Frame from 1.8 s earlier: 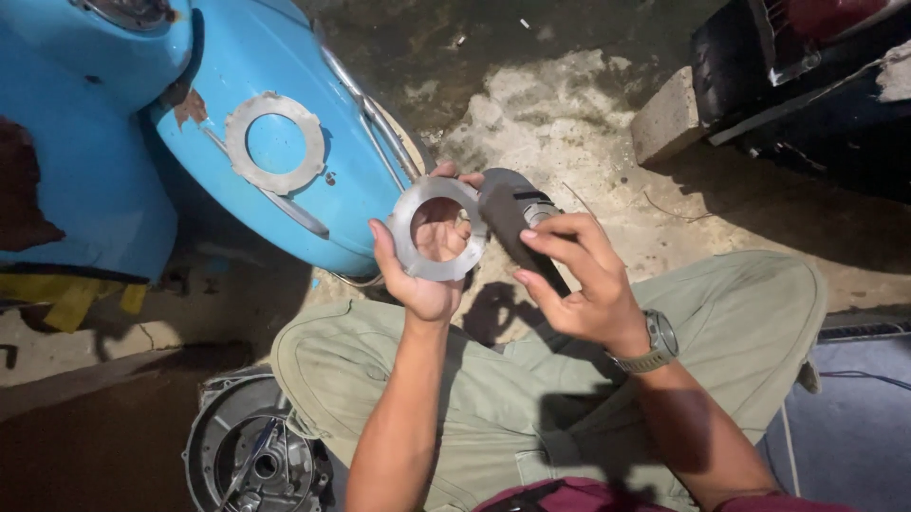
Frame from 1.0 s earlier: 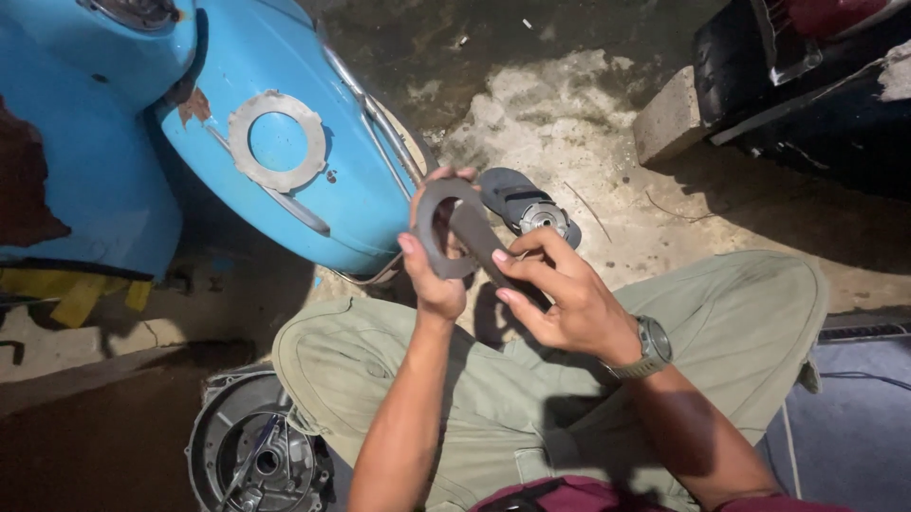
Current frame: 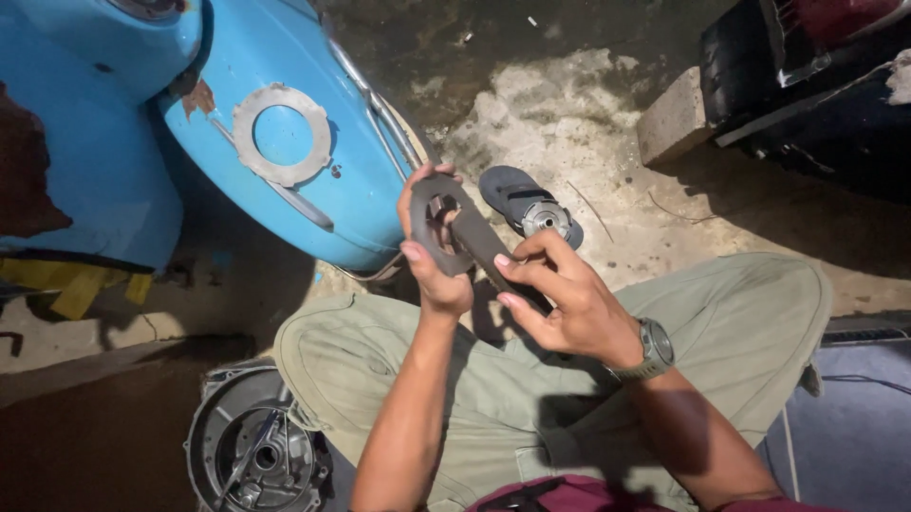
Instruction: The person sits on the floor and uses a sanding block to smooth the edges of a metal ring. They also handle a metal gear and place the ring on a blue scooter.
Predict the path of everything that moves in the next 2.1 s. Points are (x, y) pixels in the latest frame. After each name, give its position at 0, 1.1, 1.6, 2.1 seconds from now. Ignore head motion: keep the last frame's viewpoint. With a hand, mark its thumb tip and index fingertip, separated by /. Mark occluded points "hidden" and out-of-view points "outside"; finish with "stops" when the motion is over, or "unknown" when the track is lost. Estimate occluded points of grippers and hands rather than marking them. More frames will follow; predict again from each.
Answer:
dark gray sanding block: (498, 259) (497, 252) (526, 247) (493, 257)
right hand: (505, 295)/(500, 273) (501, 292)/(496, 264) (523, 274)/(526, 238) (501, 289)/(492, 264)

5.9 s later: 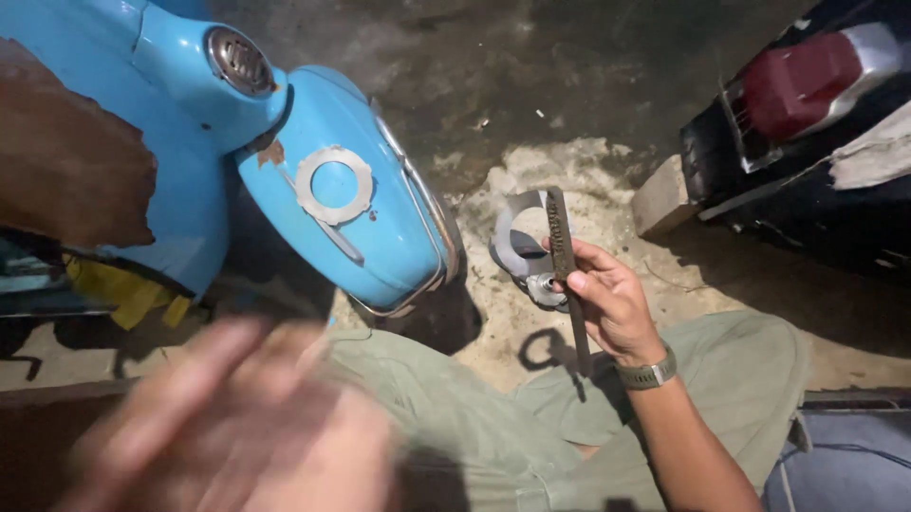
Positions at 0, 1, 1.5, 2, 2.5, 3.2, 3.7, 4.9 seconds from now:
smooth flat metal ring: (530, 233) (473, 237) (470, 237) (473, 240) (472, 240) (470, 240) (463, 241) (461, 240)
dark gray sanding block: (565, 265) (505, 262) (505, 266) (503, 266) (506, 262) (496, 273) (506, 267) (491, 279)
left hand: (286, 286)/(285, 272) (427, 231)/(471, 186) (432, 235)/(462, 183) (437, 240)/(468, 189) (434, 240)/(465, 191) (430, 245)/(461, 192) (422, 247)/(451, 192) (418, 245)/(447, 193)
right hand: (573, 280)/(562, 241) (505, 287)/(509, 251) (506, 289)/(505, 265) (507, 293)/(503, 269) (506, 291)/(503, 271) (499, 299)/(497, 279) (506, 291)/(503, 272) (499, 302)/(493, 284)

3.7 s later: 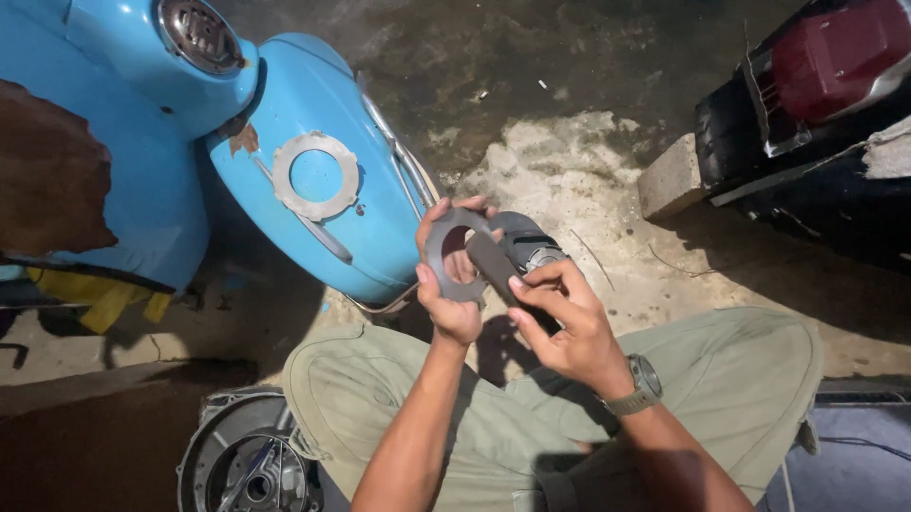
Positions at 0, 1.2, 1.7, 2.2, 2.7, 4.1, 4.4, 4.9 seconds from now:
dark gray sanding block: (510, 283) (493, 296) (509, 283) (495, 296) (505, 291) (498, 296) (495, 297) (510, 285)
left hand: (414, 265)/(446, 197) (409, 263)/(442, 198) (407, 261)/(443, 198) (398, 258)/(441, 199) (400, 253)/(450, 198) (410, 257)/(457, 199) stops

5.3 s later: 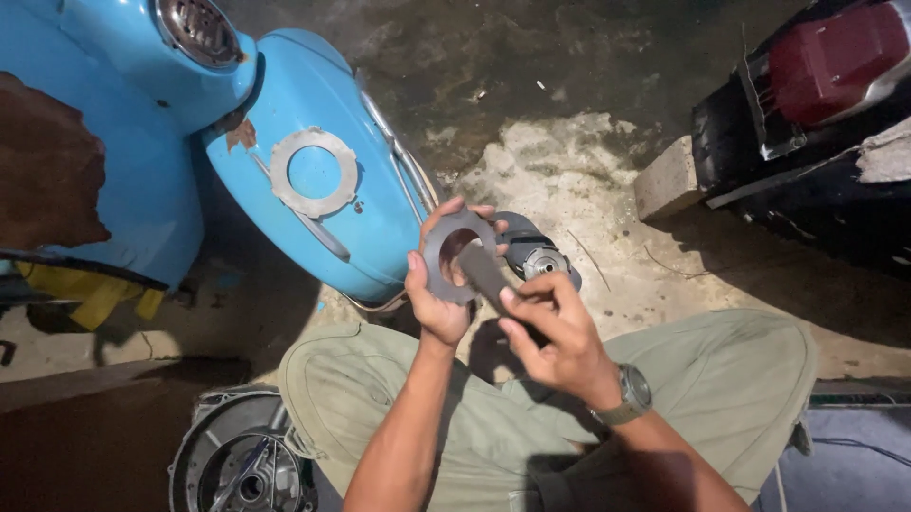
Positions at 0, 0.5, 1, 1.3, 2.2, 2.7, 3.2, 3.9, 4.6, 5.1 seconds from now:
dark gray sanding block: (501, 292) (506, 286) (511, 280) (514, 279) (519, 274) (514, 281) (515, 283) (515, 284) (519, 278) (529, 261)
left hand: (405, 252)/(457, 200) (415, 241)/(476, 202) (422, 229)/(482, 202) (425, 227)/(484, 208) (423, 222)/(492, 212) (421, 222)/(491, 210) (428, 233)/(494, 205) (435, 232)/(492, 207) (431, 235)/(481, 200) (426, 243)/(460, 193)
right hand: (502, 320)/(499, 299) (512, 310)/(507, 293) (521, 298)/(512, 289) (523, 296)/(513, 289) (526, 295)/(517, 291) (526, 295)/(518, 293) (525, 300)/(516, 296) (528, 298)/(518, 294) (527, 297)/(519, 287) (529, 285)/(528, 261)

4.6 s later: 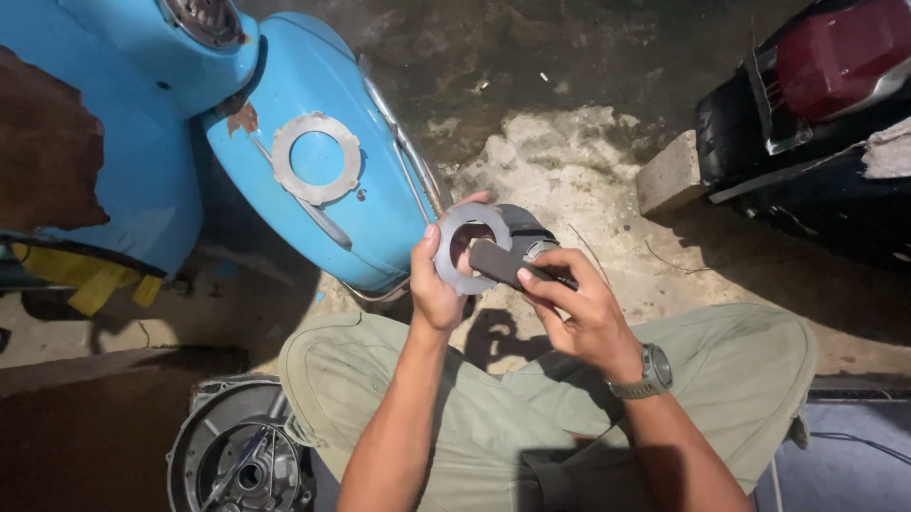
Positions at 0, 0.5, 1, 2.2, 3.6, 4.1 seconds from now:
dark gray sanding block: (521, 272) (532, 254) (519, 258) (512, 267) stops
left hand: (433, 227)/(484, 192) (429, 235)/(463, 185) (446, 252)/(465, 192) (436, 256)/(451, 191) stops
right hand: (528, 290)/(521, 280) (531, 278)/(531, 254) (513, 285)/(517, 263) (506, 297)/(508, 278) stops

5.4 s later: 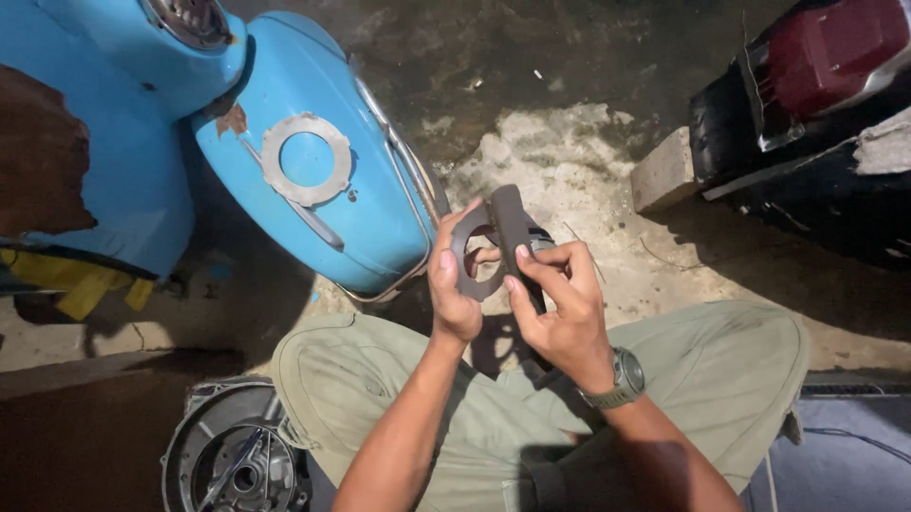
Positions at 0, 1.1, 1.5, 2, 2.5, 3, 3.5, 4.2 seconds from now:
smooth flat metal ring: (481, 252) (482, 252) (477, 250) (484, 250) (485, 252) (453, 239) (485, 252) (501, 257)
dark gray sanding block: (518, 247) (523, 248) (521, 249) (522, 244) (524, 245) (532, 245) (538, 243) (548, 243)
left hand: (446, 253)/(477, 202) (451, 256)/(480, 200) (445, 254)/(473, 196) (455, 249)/(484, 197) (465, 245)/(492, 200) (412, 233)/(451, 188) (445, 243)/(478, 198) (477, 252)/(500, 224)
right hand: (509, 277)/(513, 257) (514, 274)/(519, 255) (512, 275)/(518, 256) (513, 271)/(518, 251) (517, 271)/(521, 251) (532, 273)/(536, 250) (535, 265)/(550, 222) (541, 264)/(555, 228)

